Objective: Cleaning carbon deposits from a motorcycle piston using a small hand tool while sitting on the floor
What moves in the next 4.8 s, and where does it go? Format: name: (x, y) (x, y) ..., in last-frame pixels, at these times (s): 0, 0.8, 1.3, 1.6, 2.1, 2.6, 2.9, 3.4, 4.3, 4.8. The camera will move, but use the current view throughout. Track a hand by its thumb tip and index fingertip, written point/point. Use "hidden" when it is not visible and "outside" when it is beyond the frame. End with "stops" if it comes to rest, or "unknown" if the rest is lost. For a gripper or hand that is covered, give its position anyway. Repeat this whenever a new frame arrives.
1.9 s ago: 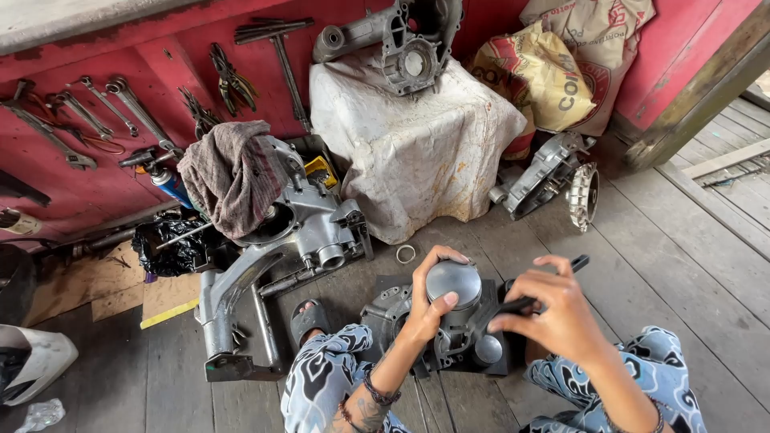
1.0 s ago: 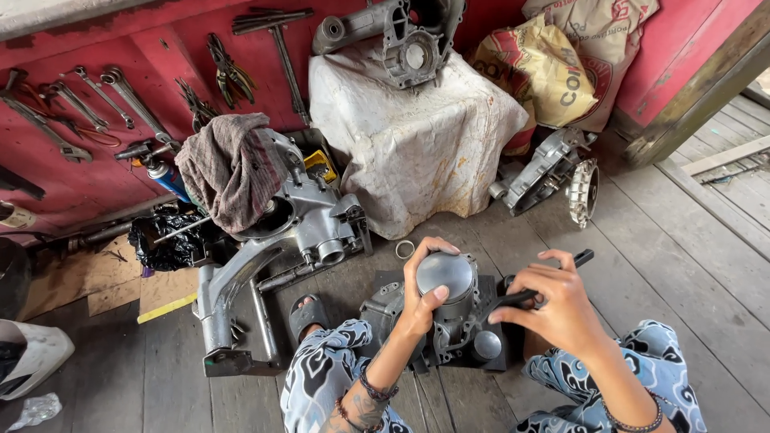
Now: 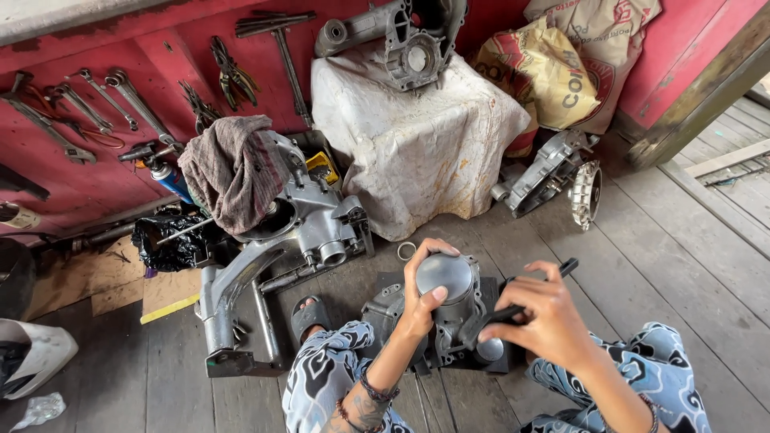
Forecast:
black-handled wire brush: (521, 304) (525, 303) (536, 291) (539, 290) (526, 303) (529, 299) (529, 301) (547, 285) (543, 294) (597, 262)
left hand: (444, 295)/(455, 255) (443, 294)/(456, 256) (443, 295)/(454, 256) (444, 295)/(456, 256) (446, 293)/(456, 254) (445, 295)/(459, 256) (452, 297)/(463, 259) (454, 297)/(465, 259) (459, 302)/(471, 265) (423, 267)/(460, 253)
right hand: (477, 338)/(502, 320) (480, 335)/(506, 315) (491, 318)/(519, 303) (493, 314)/(521, 302) (479, 336)/(506, 319) (485, 329)/(510, 310) (485, 331)/(512, 313) (501, 312)/(527, 297) (496, 318)/(518, 304) (586, 253)/(573, 250)

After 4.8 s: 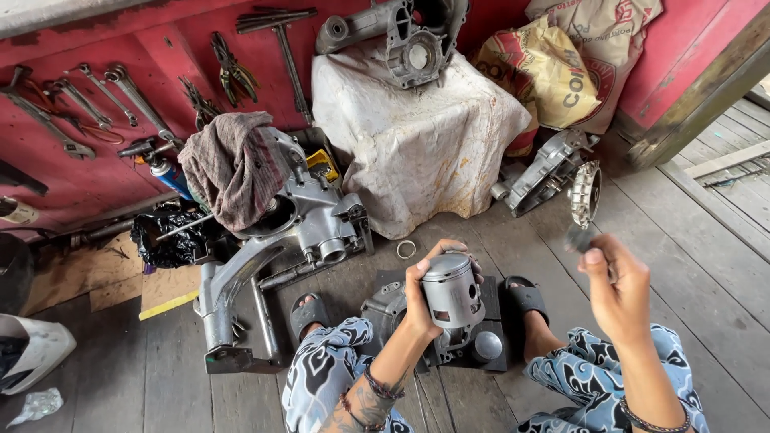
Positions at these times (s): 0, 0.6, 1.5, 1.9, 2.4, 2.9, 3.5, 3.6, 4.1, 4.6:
silver motorcycle piston: (452, 290) (456, 287) (492, 419) outside outside outside outside outside outside outside
black-handled wire brush: (598, 261) (532, 261) outside outside outside outside outside outside outside outside
left hand: (425, 263)/(462, 250) (427, 253)/(467, 240) (463, 402)/(489, 360) outside/(509, 418) outside outside outside outside outside outside
right hand: (587, 251)/(574, 249) (519, 276)/(536, 240) outside outside outside outside outside outside outside outside

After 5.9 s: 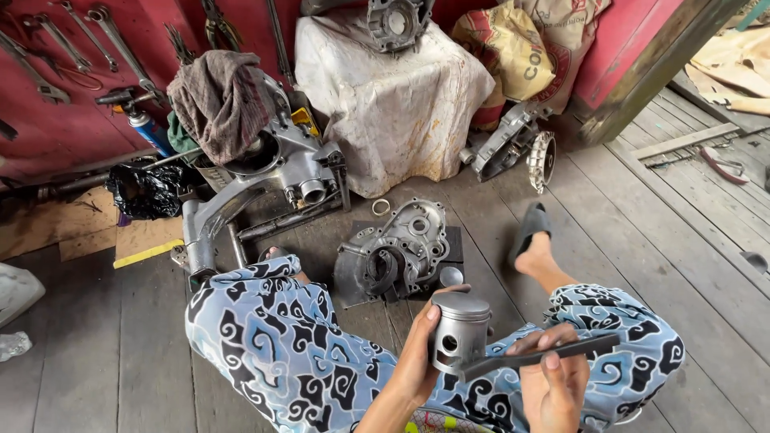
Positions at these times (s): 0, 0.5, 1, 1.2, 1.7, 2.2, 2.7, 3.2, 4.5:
black-handled wire brush: (539, 356) (559, 330) (533, 348) (555, 322) (537, 344) (532, 358) (556, 337) (532, 353) (548, 357)
left hand: (437, 307)/(468, 289) (435, 310)/(466, 292) (427, 301)/(457, 284) (428, 305)/(460, 291) (428, 301)/(457, 285) (426, 304)/(445, 284) (426, 311)/(454, 291) (426, 330)/(453, 289) (419, 333)/(465, 297)
right hand: (549, 356)/(545, 347) (566, 330)/(566, 323) (530, 353)/(531, 345) (559, 320)/(562, 317) (539, 343)/(542, 337) (526, 360)/(531, 355) (556, 335)/(563, 331) (535, 355)/(535, 347) (549, 358)/(551, 349)

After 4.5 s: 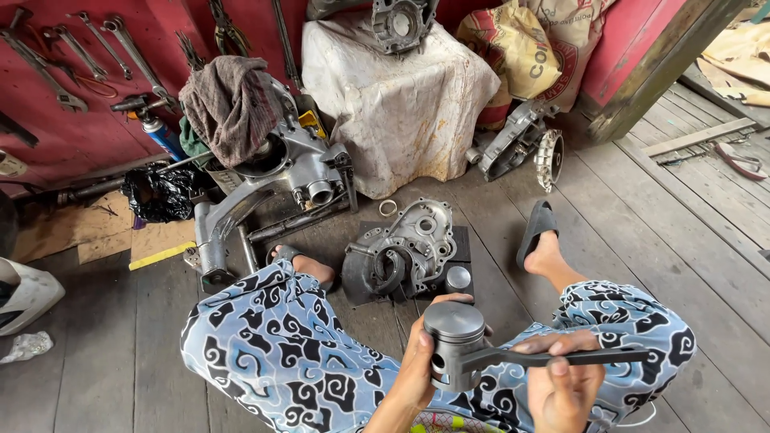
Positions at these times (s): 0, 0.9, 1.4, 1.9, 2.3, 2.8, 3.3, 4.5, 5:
silver motorcycle piston: (455, 345) (451, 339) (450, 335) (454, 329) (452, 322) (460, 337) (463, 340) (455, 350) (457, 351)
black-handled wire brush: (555, 358) (574, 348) (552, 344) (569, 341) (572, 345) (568, 353) (552, 347) (560, 331) (557, 336)
left hand: (422, 333)/(469, 298) (423, 329)/(461, 290) (421, 318)/(458, 289) (427, 311)/(455, 280) (421, 316)/(434, 297) (425, 317)/(456, 312) (428, 321)/(457, 315) (420, 319)/(471, 298) (426, 318)/(474, 298)
right hand: (555, 360)/(558, 351) (577, 348)/(581, 343) (555, 345)/(559, 337) (569, 344)/(577, 335) (574, 347)/(580, 339) (576, 356)/(581, 346) (563, 348)/(563, 338) (578, 330)/(576, 320) (573, 338)/(568, 327)

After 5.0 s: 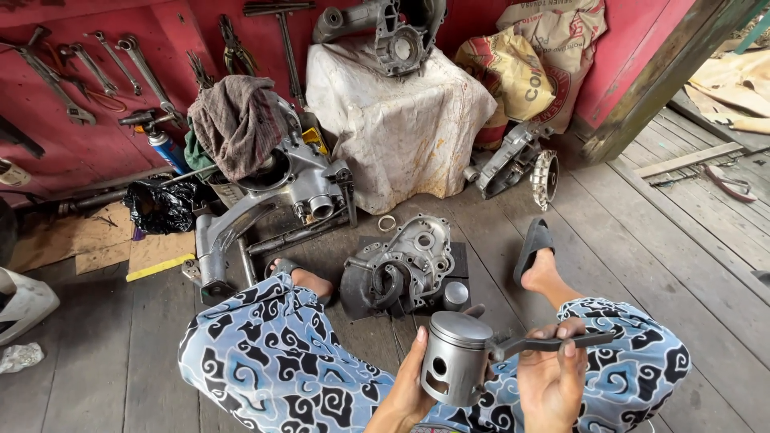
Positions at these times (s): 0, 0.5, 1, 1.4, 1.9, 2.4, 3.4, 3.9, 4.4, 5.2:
silver motorcycle piston: (456, 358) (466, 348) (466, 346) (462, 344) (467, 342) (461, 346) (455, 337) (452, 341) (462, 349) (458, 344)
black-handled wire brush: (553, 344) (557, 350) (566, 357) (569, 359) (588, 358) (572, 353) (564, 356) (559, 360) (561, 351) (538, 374)
left hand: (426, 325)/(472, 306) (447, 340)/(461, 299) (444, 338)/(458, 297) (435, 333)/(455, 292) (443, 335)/(453, 292) (425, 326)/(461, 300) (442, 347)/(448, 296) (454, 352)/(448, 297) (431, 330)/(460, 295) (427, 328)/(458, 301)
right hand: (569, 345)/(565, 335) (569, 353)/(569, 344) (575, 359)/(577, 349) (576, 360)/(578, 351) (595, 359)/(597, 350) (586, 355)/(587, 344) (571, 358)/(573, 348) (565, 362)/(568, 352) (574, 353)/(574, 343) (542, 374)/(542, 365)

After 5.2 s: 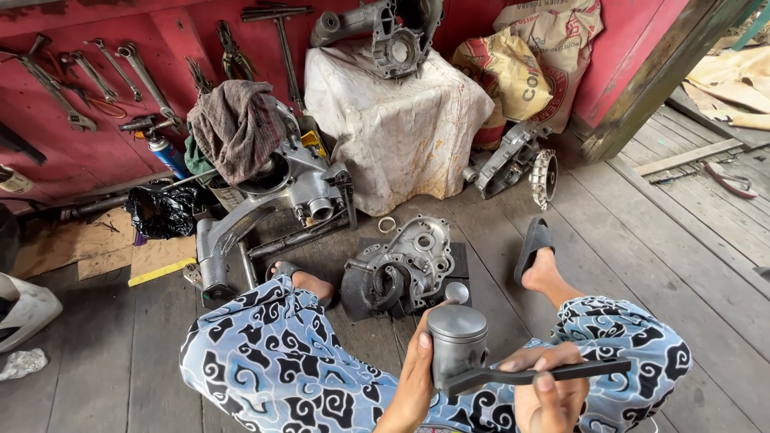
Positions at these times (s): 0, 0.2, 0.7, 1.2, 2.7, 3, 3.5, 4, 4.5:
silver motorcycle piston: (457, 346) (454, 346) (450, 343) (445, 347) (442, 353) (435, 346) (436, 341) (437, 344) (446, 343)
black-handled wire brush: (537, 376) (557, 359) (537, 377) (548, 354) (529, 371) (515, 381) (520, 371) (529, 357) (540, 351)
left hand: (426, 331)/(457, 304) (421, 331)/(454, 312) (418, 327)/(441, 312) (413, 324)/(448, 293) (414, 326)/(454, 304) (406, 321)/(442, 297) (416, 321)/(455, 298) (409, 319)/(449, 295) (417, 320)/(448, 297)
right hand: (541, 376)/(541, 367) (564, 358)/(566, 351) (539, 378)/(541, 368) (557, 357)/(557, 346) (534, 371)/(536, 362) (520, 385)/(519, 372) (520, 372)/(520, 359) (532, 359)/(530, 349) (541, 351)/(543, 344)

